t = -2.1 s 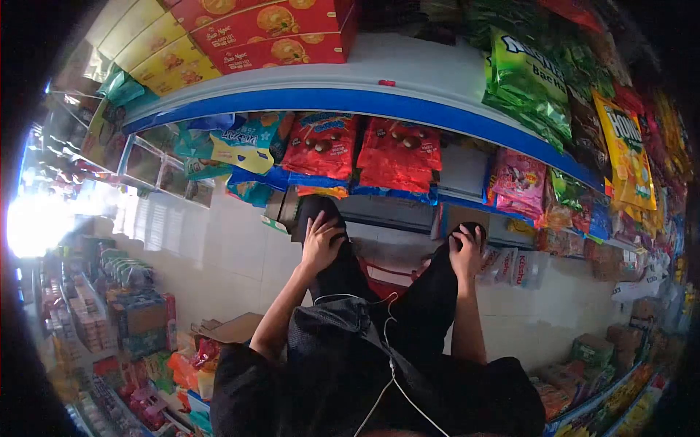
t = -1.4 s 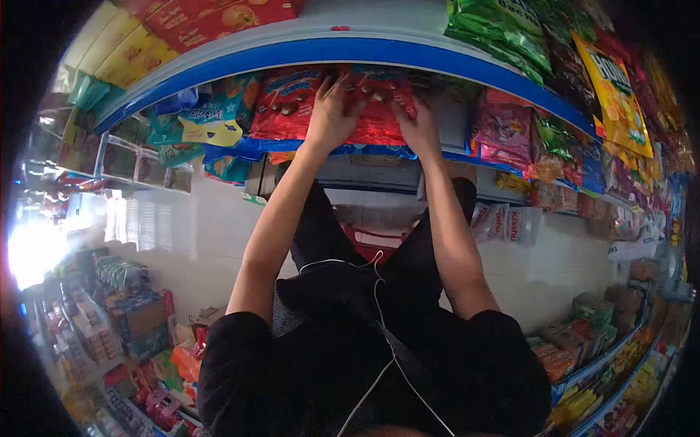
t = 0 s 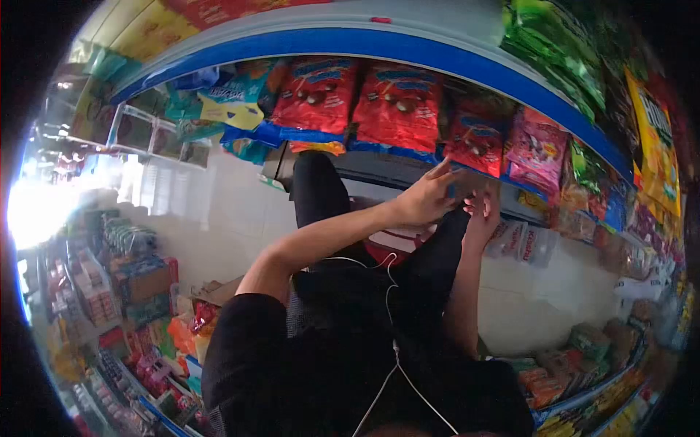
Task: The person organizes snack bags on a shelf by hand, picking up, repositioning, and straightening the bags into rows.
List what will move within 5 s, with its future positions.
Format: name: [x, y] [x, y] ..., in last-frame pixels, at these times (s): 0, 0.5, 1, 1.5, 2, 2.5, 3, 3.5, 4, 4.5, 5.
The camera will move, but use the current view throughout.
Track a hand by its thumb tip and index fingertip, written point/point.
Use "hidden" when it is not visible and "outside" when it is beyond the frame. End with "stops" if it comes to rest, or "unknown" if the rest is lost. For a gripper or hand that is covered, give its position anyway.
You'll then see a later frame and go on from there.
red candy bag: [398, 109] [398, 109] [404, 110] [482, 137] [486, 136] [480, 136] [480, 136] [480, 136] hidden hidden hidden
red candy bag: [315, 98] [315, 98] [315, 98] [315, 98] [315, 98] [315, 98] [318, 94] [398, 106] [490, 140] [483, 136] [483, 136]
left hand: [447, 196]/[460, 171] [304, 114]/[299, 94] [382, 106]/[373, 69] [458, 156]/[471, 125] [470, 153]/[474, 122] [303, 113]/[292, 89] [302, 104]/[292, 83] [372, 121]/[367, 84] [473, 160]/[481, 127] [419, 173]/[430, 137] [387, 129]/[384, 92]
right hand: [478, 195]/[486, 184] [426, 118]/[439, 109] [424, 118]/[435, 101] [489, 168]/[488, 157] [493, 181]/[497, 169] [383, 143]/[386, 127] [334, 116]/[347, 91] [417, 133]/[429, 111] [503, 163]/[512, 152] [477, 182]/[483, 172] [422, 131]/[436, 117]

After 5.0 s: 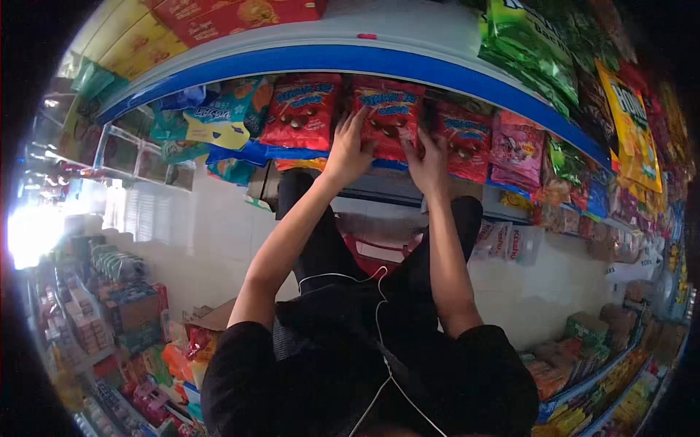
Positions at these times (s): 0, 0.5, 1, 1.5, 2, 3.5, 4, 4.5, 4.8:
red candy bag: [388, 120] [465, 135] [468, 141] [461, 139] [461, 139] hidden hidden hidden hidden
red candy bag: [301, 113] [301, 113] [301, 113] [305, 115] [311, 111] [467, 137] [467, 137] hidden hidden
red candy bag: hidden [385, 125] [385, 125] [385, 125] [385, 125] [385, 123] [386, 133] [468, 138] [472, 141]
left hand: [370, 142]/[366, 107] [441, 148]/[453, 117] [436, 176]/[445, 135] [290, 126]/[275, 104] [296, 120]/[281, 91] [375, 139]/[359, 104] [365, 156]/[362, 121] [448, 133]/[454, 100] [451, 139]/[454, 112]
right hand: [405, 142]/[417, 127] [479, 148]/[486, 138] [483, 156]/[495, 144] [340, 134]/[354, 115] [327, 136]/[333, 109] [407, 151]/[403, 151] [412, 160]/[407, 150] [489, 157]/[487, 150] [490, 162]/[490, 156]

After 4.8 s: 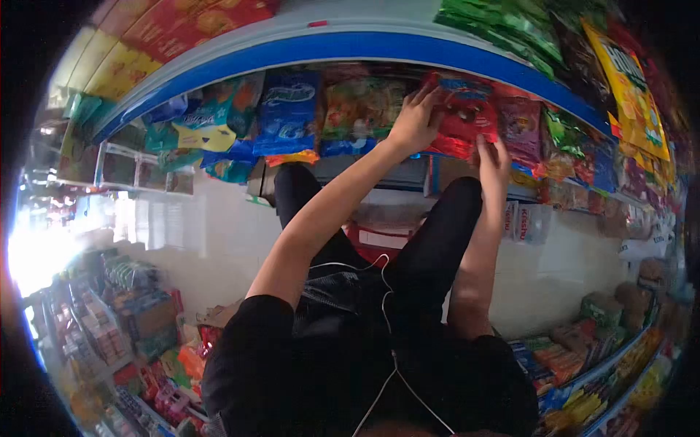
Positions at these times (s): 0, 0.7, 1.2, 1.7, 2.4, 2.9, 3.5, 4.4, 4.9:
blue Cool Air bag: [288, 114] [288, 114] [290, 120] [300, 121] [304, 134] [439, 114] [460, 115] [469, 113] [469, 113]
left hand: [437, 117]/[437, 89] [265, 152]/[249, 136] [264, 148]/[253, 134] [277, 138]/[267, 126] [285, 147]/[275, 128] [420, 108]/[409, 75] [375, 145]/[372, 121] [319, 211]/[311, 195] [319, 210]/[311, 194]
right hand: [482, 138]/[482, 131] [312, 155]/[314, 156] [319, 140]/[320, 151] [324, 133]/[321, 139] [320, 151]/[322, 144] [457, 129]/[460, 127] [491, 131]/[500, 120] [436, 202]/[447, 188] [437, 201]/[448, 187]

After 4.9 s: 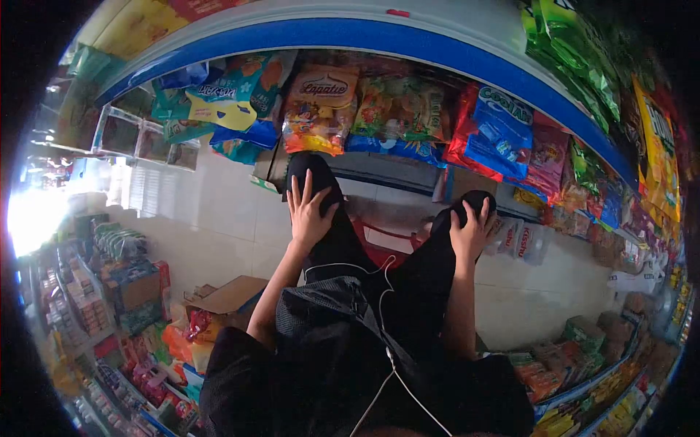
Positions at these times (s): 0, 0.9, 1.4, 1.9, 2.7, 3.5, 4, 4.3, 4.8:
red candy bag: [459, 131] [459, 131] [459, 131] [459, 131] [492, 133] [429, 109] [405, 107] stops
blue Cool Air bag: [501, 132] [499, 131] [498, 129] [324, 101] stops
left hand: [335, 207]/[328, 189] [490, 135]/[476, 93] [483, 133]/[478, 89] [308, 113]/[298, 85] [475, 132]/[461, 101] [400, 126]/[396, 89] [378, 129]/[377, 101] [443, 137]/[437, 97] [476, 151]/[481, 113]
right hand: [455, 213]/[467, 202] [512, 158]/[524, 146] [512, 158]/[526, 139] [339, 130]/[356, 99] [513, 151]/[525, 146] [455, 134]/[467, 119] [451, 152]/[468, 136] [526, 163]/[535, 168] [508, 154]/[521, 147]

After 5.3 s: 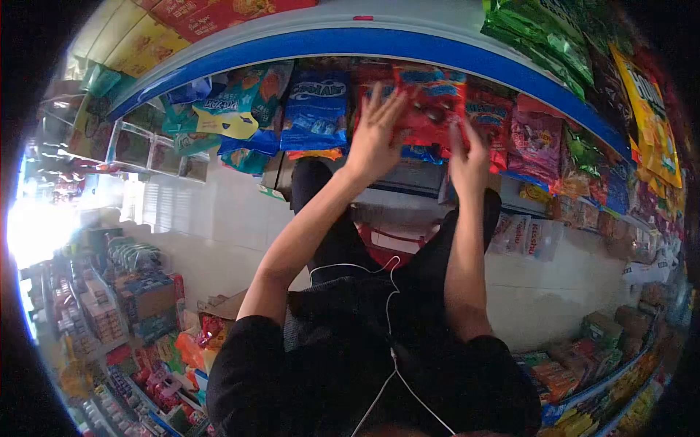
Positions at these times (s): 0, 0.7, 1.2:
red candy bag: [430, 107] [391, 105] [391, 105]
left hand: [406, 132]/[406, 93] [438, 154]/[440, 108] [464, 150]/[465, 108]
right hand: [455, 128]/[461, 118] [504, 166]/[513, 165] [496, 154]/[501, 153]

